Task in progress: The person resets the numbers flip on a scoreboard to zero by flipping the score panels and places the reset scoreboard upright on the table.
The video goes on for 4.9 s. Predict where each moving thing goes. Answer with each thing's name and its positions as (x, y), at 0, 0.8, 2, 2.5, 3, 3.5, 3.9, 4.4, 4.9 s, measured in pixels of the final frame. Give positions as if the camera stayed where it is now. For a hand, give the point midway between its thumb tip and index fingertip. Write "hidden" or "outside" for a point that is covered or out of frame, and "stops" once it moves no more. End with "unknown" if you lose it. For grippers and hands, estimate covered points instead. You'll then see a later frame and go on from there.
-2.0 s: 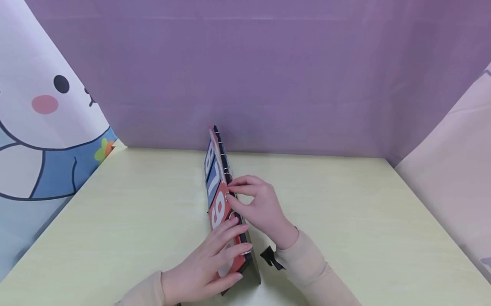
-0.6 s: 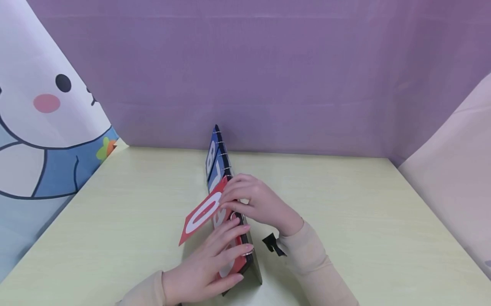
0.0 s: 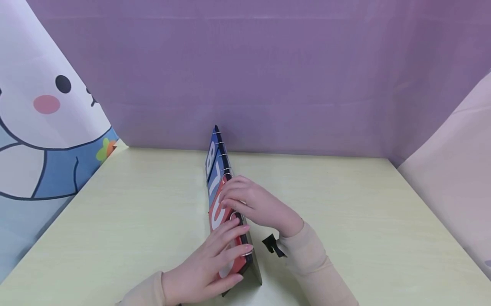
blue 7/8 score card: hidden hidden hidden (237, 174) (244, 175) (245, 178) (245, 175) (246, 175) (247, 168)
right hand: (221, 207) (253, 175) (244, 186) (247, 187) (254, 181) (254, 181) (256, 177) (258, 174) (263, 167)

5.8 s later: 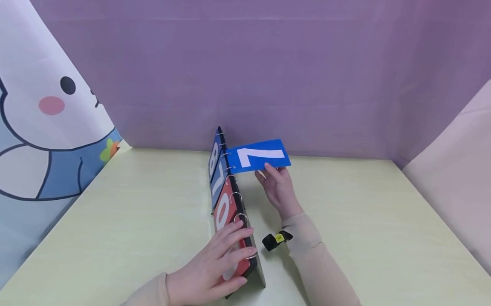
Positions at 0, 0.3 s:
right hand: (265, 158) (252, 158)

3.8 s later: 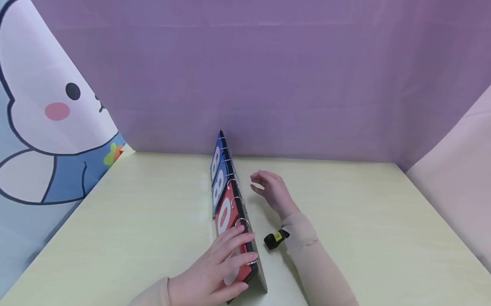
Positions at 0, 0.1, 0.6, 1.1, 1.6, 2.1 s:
right hand: (254, 173) (257, 174) (254, 182) (249, 183) (252, 184) (255, 184)

